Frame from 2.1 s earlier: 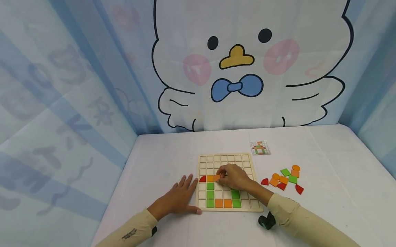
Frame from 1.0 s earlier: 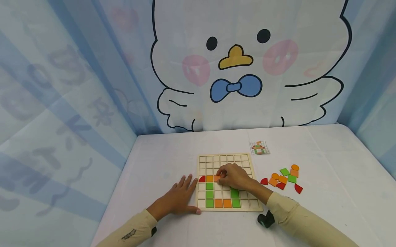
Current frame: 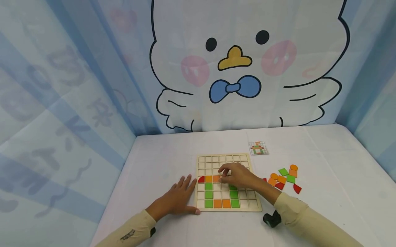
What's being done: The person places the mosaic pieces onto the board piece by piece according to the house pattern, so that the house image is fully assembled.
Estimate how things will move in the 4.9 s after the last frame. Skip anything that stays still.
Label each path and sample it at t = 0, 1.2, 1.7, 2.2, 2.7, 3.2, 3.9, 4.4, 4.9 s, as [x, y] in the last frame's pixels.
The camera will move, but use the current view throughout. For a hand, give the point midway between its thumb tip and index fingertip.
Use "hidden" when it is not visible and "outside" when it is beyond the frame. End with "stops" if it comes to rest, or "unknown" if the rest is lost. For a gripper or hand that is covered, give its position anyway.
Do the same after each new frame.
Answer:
orange square tile: [272, 181] [272, 181] [272, 180] [272, 180] [270, 179] [266, 176] [252, 176] [241, 176] [233, 176]
right hand: [220, 176] [267, 175] [268, 178] [268, 180] [267, 179] [262, 175] [252, 175] [242, 176] [234, 176]

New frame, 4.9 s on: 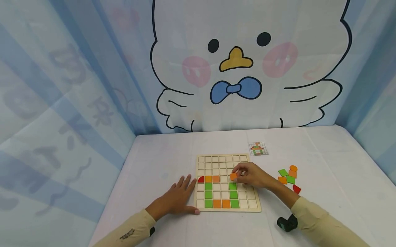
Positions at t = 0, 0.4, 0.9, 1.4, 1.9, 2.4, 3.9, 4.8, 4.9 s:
orange square tile: [233, 176] [230, 178] [225, 178] stops
right hand: [234, 177] [230, 178] [225, 177] [224, 177] [224, 178] [224, 178] [270, 169] [293, 174] [293, 174]

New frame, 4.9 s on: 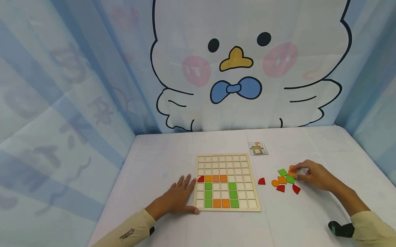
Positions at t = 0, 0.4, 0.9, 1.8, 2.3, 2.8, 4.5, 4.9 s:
orange square tile: [292, 174] [292, 174] [292, 173] [293, 173] [293, 175] [291, 173] [247, 179] [241, 177]
right hand: [293, 174] [292, 173] [292, 174] [291, 174] [291, 173] [287, 172] [249, 178] [242, 176]

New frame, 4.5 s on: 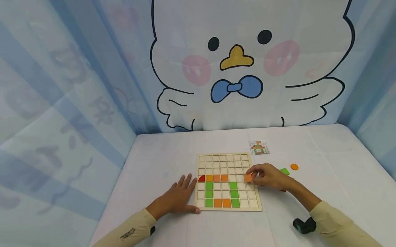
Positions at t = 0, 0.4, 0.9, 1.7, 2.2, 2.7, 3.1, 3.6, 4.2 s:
orange square tile: [248, 178] [242, 176] [237, 176] [233, 178] stops
right hand: [250, 178] [243, 176] [237, 176] [233, 177] [232, 176] [237, 171] [253, 166] [264, 175] [262, 180]

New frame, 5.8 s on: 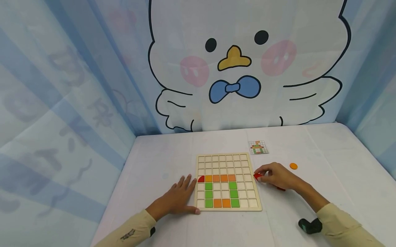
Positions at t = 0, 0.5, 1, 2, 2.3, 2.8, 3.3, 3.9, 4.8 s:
red quarter-circle tile: [257, 176] [249, 175] [242, 176] stops
right hand: [257, 176] [249, 176] [241, 177] [241, 177] [240, 177] [240, 178] [239, 177] [239, 177] [254, 170]

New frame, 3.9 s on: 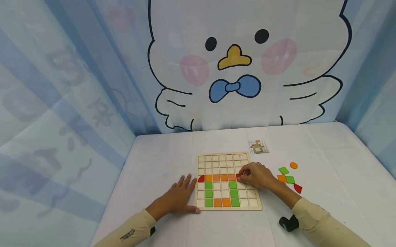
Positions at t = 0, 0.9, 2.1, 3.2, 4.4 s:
red quarter-circle tile: [281, 187] [281, 187] [280, 186] [274, 181] [250, 177]
right hand: [239, 177] [254, 170] [279, 184] [273, 182] [248, 179]

